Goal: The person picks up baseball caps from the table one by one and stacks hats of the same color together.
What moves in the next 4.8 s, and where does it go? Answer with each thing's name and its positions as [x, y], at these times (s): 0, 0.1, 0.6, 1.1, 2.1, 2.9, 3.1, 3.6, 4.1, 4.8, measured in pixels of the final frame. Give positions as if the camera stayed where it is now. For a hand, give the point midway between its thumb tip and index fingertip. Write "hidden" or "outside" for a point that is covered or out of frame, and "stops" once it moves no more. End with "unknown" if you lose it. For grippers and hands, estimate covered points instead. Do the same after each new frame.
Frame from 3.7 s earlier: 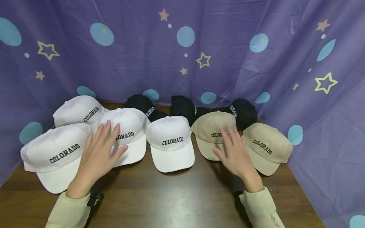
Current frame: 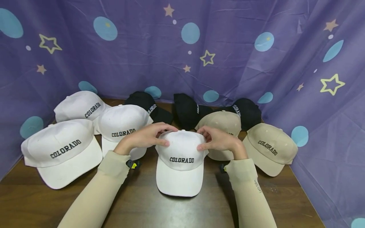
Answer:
white Colorado baseball cap: [122, 130] [122, 130] [122, 130] [122, 130] [126, 136] [127, 141] [128, 141] [129, 130] [147, 141] [165, 153]
left hand: [169, 137] [169, 137] [160, 127] [123, 103] [108, 111] [110, 119] [110, 119] [110, 114] [121, 122] [146, 129]
right hand: [193, 142] [193, 142] [194, 136] [191, 126] [175, 131] [176, 132] [176, 131] [177, 126] [178, 121] [180, 136]

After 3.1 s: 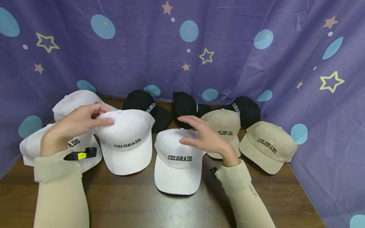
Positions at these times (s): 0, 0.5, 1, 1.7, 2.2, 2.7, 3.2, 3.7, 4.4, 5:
white Colorado baseball cap: [126, 141] [126, 130] [143, 141] [161, 152] [173, 161] [180, 163] [178, 164] [178, 164] stops
left hand: [109, 118] [108, 114] [119, 121] [144, 128] [157, 134] [163, 137] stops
right hand: [175, 130] [176, 124] [177, 120] [179, 134] [191, 139] [195, 141] stops

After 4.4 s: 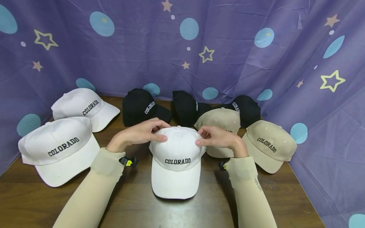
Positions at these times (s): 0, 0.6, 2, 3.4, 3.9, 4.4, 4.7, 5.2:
white Colorado baseball cap: [59, 149] [59, 149] [59, 149] [59, 149] [62, 152] [65, 154] [75, 149] [107, 142]
left hand: [164, 134] [163, 134] [159, 129] [41, 110] unknown
right hand: [193, 141] [192, 140] [189, 134] [182, 126] [172, 130] unknown

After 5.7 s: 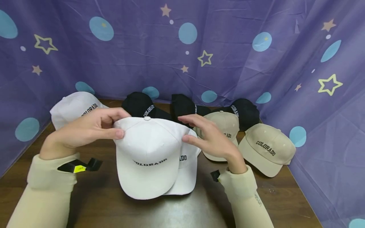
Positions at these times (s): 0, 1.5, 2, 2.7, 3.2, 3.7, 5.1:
white Colorado baseball cap: [149, 156] [173, 162] [173, 162] [172, 162] stops
left hand: [123, 130] [156, 136] stops
right hand: [177, 129] [191, 143] stops

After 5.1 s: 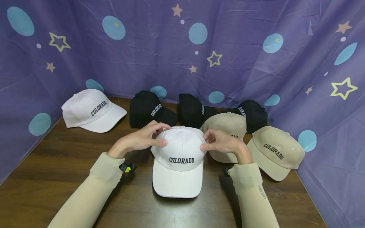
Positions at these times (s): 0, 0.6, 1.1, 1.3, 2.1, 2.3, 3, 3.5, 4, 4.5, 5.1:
white Colorado baseball cap: [94, 111] [94, 111] [94, 111] [94, 111] [94, 111] [94, 111] [94, 111] [95, 113] [97, 114] [94, 112] [85, 106]
left hand: [165, 136] [164, 135] [158, 127] [151, 119] [103, 98] [92, 97] [65, 105] [64, 109] [69, 113] [75, 106] [68, 96]
right hand: [199, 145] [198, 144] [199, 138] [199, 134] [181, 129] [172, 133] [158, 148] [156, 151] [155, 151] [157, 149] [162, 142]

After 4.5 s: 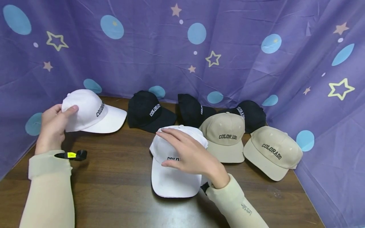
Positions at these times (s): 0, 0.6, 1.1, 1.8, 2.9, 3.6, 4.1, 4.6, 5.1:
white Colorado baseball cap: [92, 112] [83, 106] [86, 102] [115, 115] [165, 148] [176, 153] [183, 156] [181, 159] [180, 159]
left hand: [72, 106] [66, 95] [65, 90] [88, 98] [139, 124] [156, 125] [163, 129] [165, 132] [164, 134]
right hand: [156, 149] [161, 142] [168, 134] [176, 124] [188, 117] [191, 124] [197, 128] [195, 132] [193, 136]

